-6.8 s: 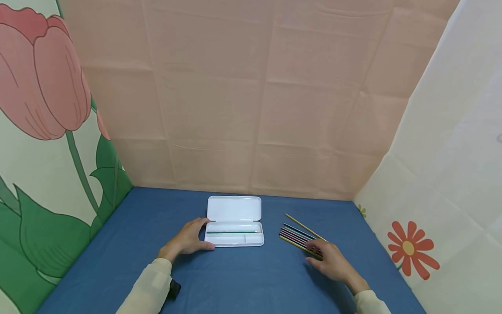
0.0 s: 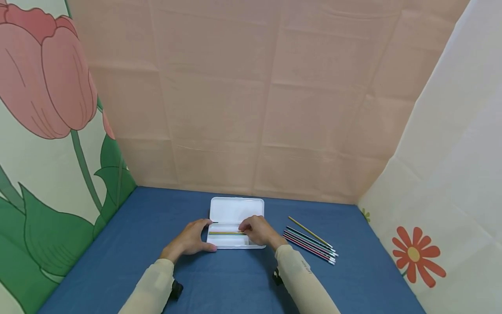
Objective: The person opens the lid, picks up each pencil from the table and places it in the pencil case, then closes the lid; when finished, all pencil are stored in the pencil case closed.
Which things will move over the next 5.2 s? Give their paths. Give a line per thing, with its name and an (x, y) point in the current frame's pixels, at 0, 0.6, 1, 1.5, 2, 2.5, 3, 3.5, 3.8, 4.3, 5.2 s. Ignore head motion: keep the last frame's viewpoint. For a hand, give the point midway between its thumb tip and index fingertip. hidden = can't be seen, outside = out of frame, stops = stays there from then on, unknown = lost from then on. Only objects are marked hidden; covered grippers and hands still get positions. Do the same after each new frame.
dark blue pencil: (308, 249) (308, 249) (308, 249) (308, 249) (308, 249) (308, 249) (308, 249) (313, 255) (314, 255) (314, 261) (295, 252)
right hand: (239, 231) (240, 231) (247, 232) (258, 235) (276, 241) (296, 247) (303, 253) (304, 256) (308, 259) (308, 262) (289, 249)

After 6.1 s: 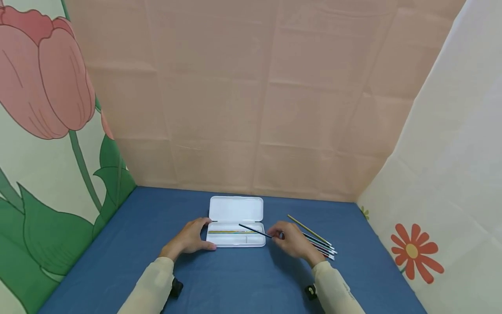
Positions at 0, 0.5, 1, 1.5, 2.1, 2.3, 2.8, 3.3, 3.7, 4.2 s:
dark blue pencil: (264, 234) (256, 229) (248, 227) (240, 226) (235, 228) stops
right hand: (266, 237) (259, 231) (252, 230) (244, 229) (238, 229) stops

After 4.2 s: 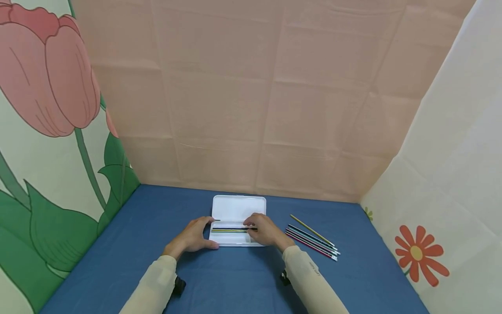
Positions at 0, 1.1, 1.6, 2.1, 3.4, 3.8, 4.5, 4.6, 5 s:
red pencil: (311, 245) (311, 245) (311, 245) (311, 245) (309, 249) (310, 254) (311, 256) (311, 256) (309, 252)
right hand: (243, 228) (263, 231) (276, 238) (294, 243) (305, 253) (307, 256) (307, 256) (307, 256) (305, 252)

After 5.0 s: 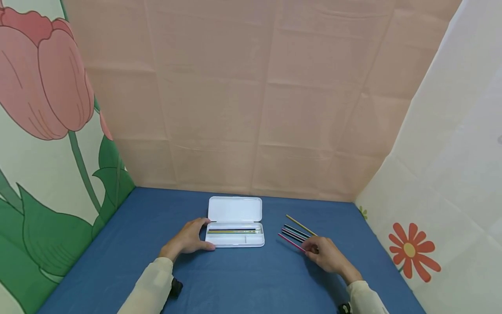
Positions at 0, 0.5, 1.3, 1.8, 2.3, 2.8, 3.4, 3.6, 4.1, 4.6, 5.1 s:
red pencil: (301, 249) (298, 245) (282, 240) (270, 236) (259, 233) (251, 230) (240, 225) (236, 224) (234, 225) stops
right hand: (301, 252) (296, 248) (281, 243) (270, 240) (259, 235) (251, 231) (241, 226) (239, 225) (235, 226) stops

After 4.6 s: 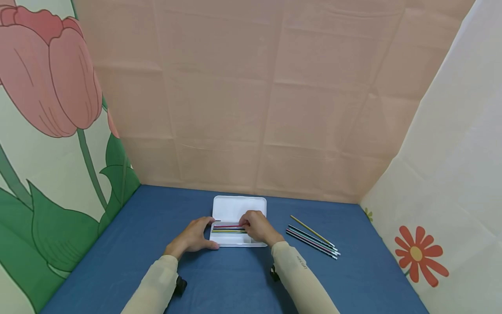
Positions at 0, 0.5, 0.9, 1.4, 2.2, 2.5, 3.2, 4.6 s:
right hand: (238, 226) (237, 226) (238, 226) (240, 228) (249, 230) (255, 232) (275, 236) (306, 247)

